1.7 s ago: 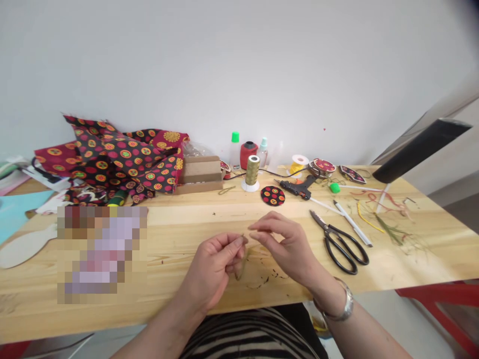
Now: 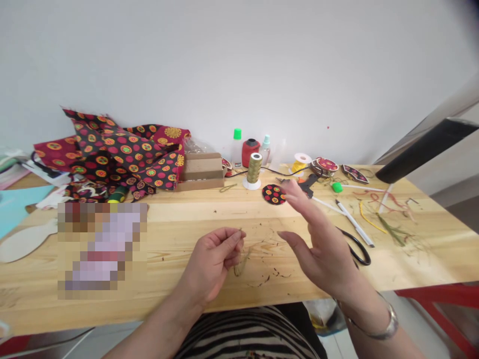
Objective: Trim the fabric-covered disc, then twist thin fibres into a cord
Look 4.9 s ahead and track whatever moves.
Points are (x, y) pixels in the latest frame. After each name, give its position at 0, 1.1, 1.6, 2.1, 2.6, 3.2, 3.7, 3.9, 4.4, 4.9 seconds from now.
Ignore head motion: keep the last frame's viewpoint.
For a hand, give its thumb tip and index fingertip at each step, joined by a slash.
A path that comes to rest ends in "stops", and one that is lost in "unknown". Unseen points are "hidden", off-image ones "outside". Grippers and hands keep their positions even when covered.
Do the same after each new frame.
thin gold thread cord: (244, 244) (250, 244) (252, 243) (253, 243) (253, 245) (254, 249) (254, 245) (253, 243) (256, 242) (259, 242)
left hand: (247, 235)/(244, 243) (252, 240)/(249, 253) (253, 242)/(255, 251) (254, 243)/(253, 253) (257, 246)/(256, 256) (260, 250)/(259, 260) (256, 249)/(263, 249) (255, 243)/(262, 248) (259, 245)/(264, 254) (261, 247)/(264, 249)
right hand: (291, 228)/(283, 201) (256, 237)/(257, 244) (258, 237)/(259, 245) (261, 234)/(256, 234) (253, 245)/(250, 240) (254, 247)/(254, 247) (256, 239)/(259, 249) (259, 237)/(260, 247) (261, 233)/(263, 241) (263, 231)/(264, 238)

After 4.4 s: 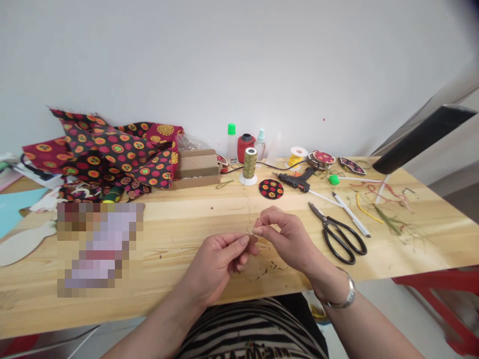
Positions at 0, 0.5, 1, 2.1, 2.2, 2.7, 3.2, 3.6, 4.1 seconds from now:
thin gold thread cord: (251, 236) (253, 236) (251, 237) (236, 228) (235, 229) (230, 219) (249, 223) (249, 227) (248, 238)
left hand: (253, 239)/(258, 248) (256, 241)/(259, 243) (256, 243)/(259, 246) (234, 222)/(231, 218) (231, 221)/(229, 214) (202, 208)/(198, 203) unknown
right hand: (256, 227)/(258, 235) (257, 225)/(259, 232) (252, 227)/(254, 235) (238, 234)/(238, 246) (240, 235)/(235, 244) (260, 228)/(255, 231) (263, 224)/(261, 231) (254, 234)/(247, 245) (254, 238)/(246, 249)

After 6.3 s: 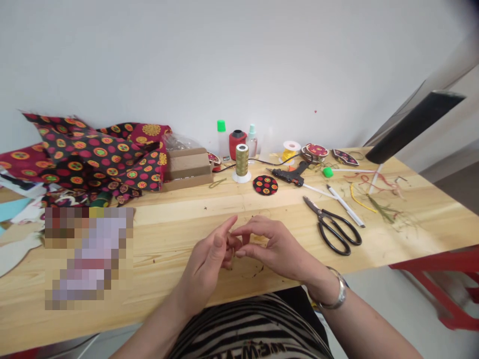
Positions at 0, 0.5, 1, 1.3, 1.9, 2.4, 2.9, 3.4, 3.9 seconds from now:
thin gold thread cord: (234, 251) (234, 237) (231, 239) (231, 238) (231, 239) (230, 236) (241, 238) (244, 241) (237, 234)
left hand: (218, 233)/(234, 217) (215, 232)/(234, 218) (221, 229)/(244, 225) (227, 230)/(247, 236) (227, 230)/(246, 232) (221, 225)/(249, 228) (241, 238)/(246, 224) (244, 241)/(247, 251) (238, 234)/(241, 242)
right hand: (239, 250)/(230, 239) (244, 236)/(236, 238) (238, 253)/(225, 247) (238, 251)/(230, 248) (238, 248)/(230, 246) (238, 246)/(234, 245) (246, 234)/(243, 239) (246, 236)/(247, 241) (260, 219)/(248, 214)

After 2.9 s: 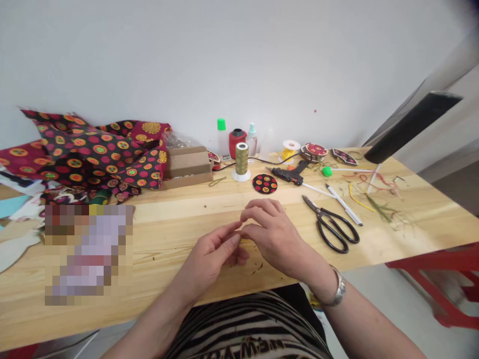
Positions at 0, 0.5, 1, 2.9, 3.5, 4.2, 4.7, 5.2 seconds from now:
thin gold thread cord: (240, 235) (243, 239) (237, 232) (222, 231) (221, 230) (230, 235) (227, 234) (212, 225)
black scissors: (329, 222) (329, 222) (329, 222) (271, 270) (268, 269) (258, 258) (257, 255) (287, 232)
left hand: (241, 235)/(245, 222) (244, 239)/(247, 249) (238, 232)/(241, 240) (220, 226)/(224, 227) (218, 228)/(223, 227) (228, 235)/(235, 236) (225, 232)/(230, 234) (210, 224)/(211, 222)
right hand: (246, 231)/(243, 236) (246, 234)/(247, 238) (260, 217)/(248, 212) (260, 292)/(270, 281) (257, 281)/(266, 281) (244, 267)/(258, 273) (249, 266)/(262, 272) unknown

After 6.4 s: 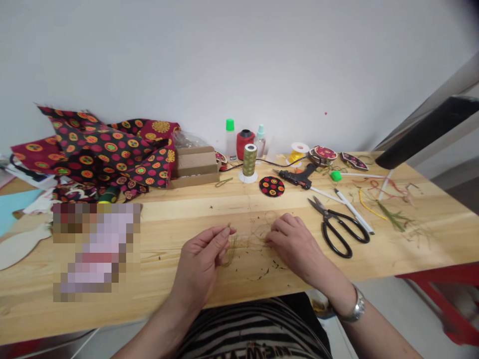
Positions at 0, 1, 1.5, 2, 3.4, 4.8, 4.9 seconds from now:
thin gold thread cord: (232, 234) (252, 241) (251, 240) (248, 239) (253, 247) (252, 238) (249, 243)
left hand: (231, 231)/(234, 231) (251, 242)/(257, 243) (248, 239)/(254, 242) (249, 238)/(253, 243) (255, 247)/(254, 262) (255, 245)/(258, 246) (251, 244)/(254, 241)
right hand: (270, 238)/(269, 243) (265, 231)/(259, 239) (255, 236)/(253, 240) (252, 240)/(251, 245) (253, 246)/(254, 245) (252, 232)/(255, 239) (253, 227)/(249, 231)

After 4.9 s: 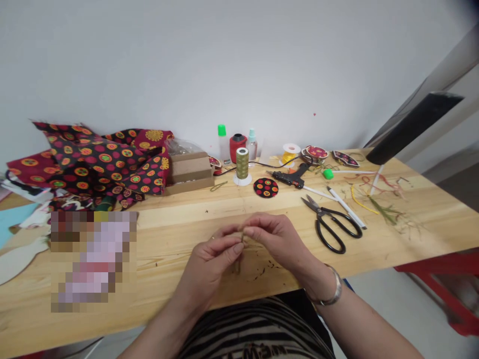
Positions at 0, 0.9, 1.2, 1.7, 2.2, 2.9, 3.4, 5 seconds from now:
thin gold thread cord: (242, 244) (227, 232) (225, 229) (227, 224) (240, 226) (239, 238) (242, 234) (231, 238)
black scissors: (330, 221) (330, 221) (330, 221) (330, 221) (330, 221) (330, 221) (330, 221) (312, 265)
right hand: (245, 229)/(242, 233) (230, 236)/(221, 237) (239, 231)/(235, 236) (254, 221)/(250, 223) (255, 224)/(251, 231) (246, 234)/(239, 245) (250, 225)/(246, 231) (297, 287)/(283, 254)

